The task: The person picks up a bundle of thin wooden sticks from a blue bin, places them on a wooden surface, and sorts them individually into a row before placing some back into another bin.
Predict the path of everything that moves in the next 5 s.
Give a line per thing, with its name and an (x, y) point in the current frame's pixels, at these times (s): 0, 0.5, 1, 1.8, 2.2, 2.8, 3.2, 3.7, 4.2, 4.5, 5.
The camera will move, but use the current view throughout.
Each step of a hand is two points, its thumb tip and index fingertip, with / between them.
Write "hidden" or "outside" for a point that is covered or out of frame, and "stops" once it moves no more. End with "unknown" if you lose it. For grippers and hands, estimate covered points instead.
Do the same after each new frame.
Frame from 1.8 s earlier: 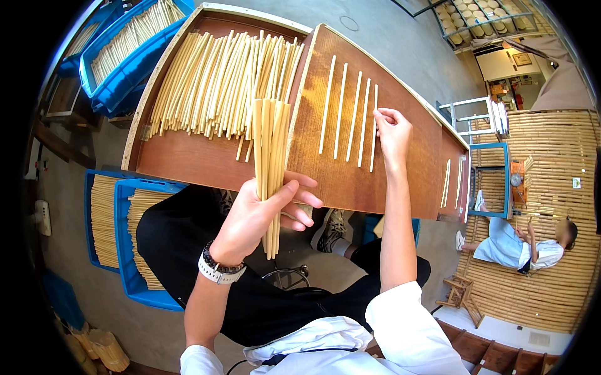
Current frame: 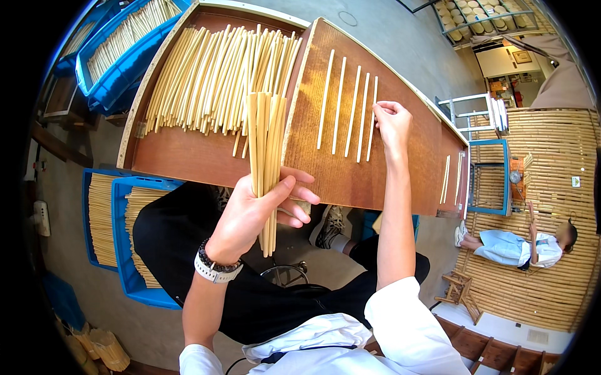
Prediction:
bundle of wooden sticks: (267, 171) (267, 169) (269, 171) (355, 221) (379, 215) (351, 147) (325, 136) (321, 140) (325, 143) stops
thin wooden stick: hidden hidden hidden hidden (422, 205) (394, 136) (373, 122) stops
left hand: (290, 177)/(306, 180) (292, 175)/(307, 180) (292, 177)/(308, 182) (367, 233)/(366, 239) (393, 223)/(389, 231) (373, 143)/(380, 148) (343, 123)/(351, 126) (339, 125)/(350, 126) (343, 128)/(353, 130) stops
right hand: (375, 106)/(377, 106) (378, 106)/(379, 108) (401, 133)/(395, 132) (371, 224)/(367, 220) (418, 213)/(411, 210) (396, 128)/(395, 129) (373, 115)/(377, 115) (374, 115)/(378, 116) (376, 119)/(380, 119) stops

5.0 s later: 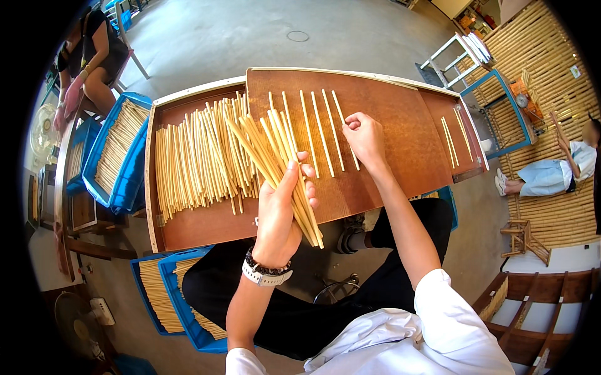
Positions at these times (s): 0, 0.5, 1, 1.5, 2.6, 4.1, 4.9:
bundle of wooden sticks: (283, 181) (286, 179) (291, 177) (286, 176) (290, 176) (293, 177) (295, 176)
thin wooden stick: hidden hidden hidden (366, 125) (355, 129) stops
left hand: (291, 161)/(305, 157) (296, 163)/(306, 156) (299, 165)/(306, 155) (296, 161)/(305, 150) (300, 161)/(310, 150) (306, 164)/(311, 148) (309, 162)/(316, 146)
right hand: (345, 126)/(348, 124) (338, 140)/(334, 148) (321, 193)/(321, 186) (366, 142)/(367, 138) (362, 138)/(363, 136) (373, 152)/(376, 149) (345, 187)/(343, 187)

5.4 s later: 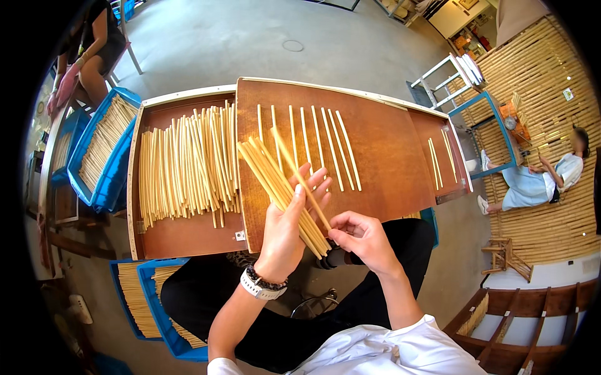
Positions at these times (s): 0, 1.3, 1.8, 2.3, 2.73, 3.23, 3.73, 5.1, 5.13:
bundle of wooden sticks: (286, 197) (286, 198) (286, 198) (304, 200) (324, 192) (324, 187) hidden (341, 192) (341, 191)
thin wooden stick: (302, 180) (355, 148) stops
left hand: (301, 185)/(308, 167) (299, 185)/(307, 169) (301, 187)/(308, 168) (320, 188)/(325, 171) (341, 176)/(344, 167) (341, 171)/(341, 162) unknown
right hand: (331, 233)/(328, 227) (366, 179)/(369, 174) (344, 208)/(339, 209) (339, 239)/(334, 233) (378, 204)/(376, 199) (368, 182)/(370, 180) (368, 181)/(371, 176) (400, 179)/(399, 179) (398, 176)/(398, 176)

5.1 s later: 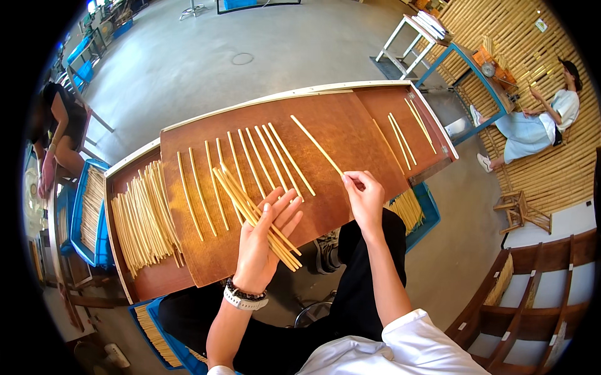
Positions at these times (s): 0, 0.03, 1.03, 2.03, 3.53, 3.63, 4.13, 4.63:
bundle of wooden sticks: (259, 217) (258, 217) hidden (258, 215) (254, 221) (255, 221) (255, 222) (245, 223)
thin wooden stick: (318, 147) (317, 147) (303, 153) stops
thin wooden stick: hidden hidden hidden hidden (271, 212) (271, 212) (271, 213) (260, 207)
right hand: (343, 178)/(344, 177) (342, 174)/(343, 174) (322, 183)/(323, 178) (293, 253)/(288, 245) (333, 183)/(336, 181) (333, 184)/(336, 180) (322, 198)/(323, 196) (300, 246)/(301, 238)

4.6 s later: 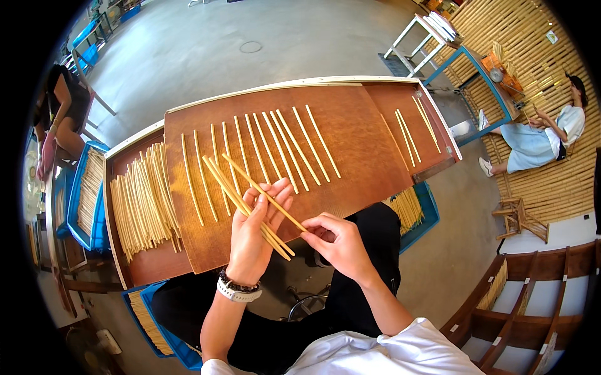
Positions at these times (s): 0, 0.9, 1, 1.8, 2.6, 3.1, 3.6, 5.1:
bundle of wooden sticks: (249, 208) (252, 209) (254, 209) (253, 209) (251, 209) (248, 209) (245, 209) (134, 244)
thin wooden stick: (265, 193) (331, 137) (331, 136) (333, 137) (341, 136) (376, 129) (347, 124) hidden
right hand: (304, 235)/(304, 227) (347, 164)/(349, 164) (347, 165)/(350, 164) (347, 164)/(351, 163) (363, 152)/(366, 151) (384, 134)/(385, 130) (357, 142)/(357, 139) (214, 162)/(251, 141)

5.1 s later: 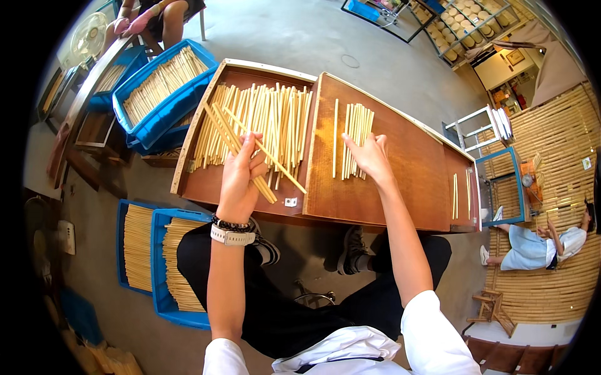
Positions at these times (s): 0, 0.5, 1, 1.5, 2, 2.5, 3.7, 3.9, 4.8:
bundle of wooden sticks: (242, 153) (237, 152) (237, 151) (265, 141) (217, 121) (222, 113) (220, 108) (222, 105) (229, 105)
bunch of wooden sticks: (357, 141) (317, 114) (298, 121) hidden hidden hidden hidden hidden hidden
thin wooden stick: (266, 151) (264, 148) (265, 148) (291, 145) (342, 136) (327, 140) (369, 153) (369, 153) (437, 198)
left hand: (249, 136)/(260, 137) (246, 135)/(257, 136) (247, 134)/(257, 137) (282, 134)/(288, 140) (221, 142)/(206, 135) (222, 123)/(219, 123) (230, 108)/(218, 113) (232, 105)/(220, 113) (236, 108)/(225, 111)
right hand: (345, 137)/(371, 140) (318, 128)/(332, 108) (291, 135)/(301, 118) (295, 152)/(292, 153) (338, 139)/(340, 138) (327, 141)/(334, 133) (405, 141)/(402, 145) (432, 156)/(428, 158) (438, 192)/(439, 190)

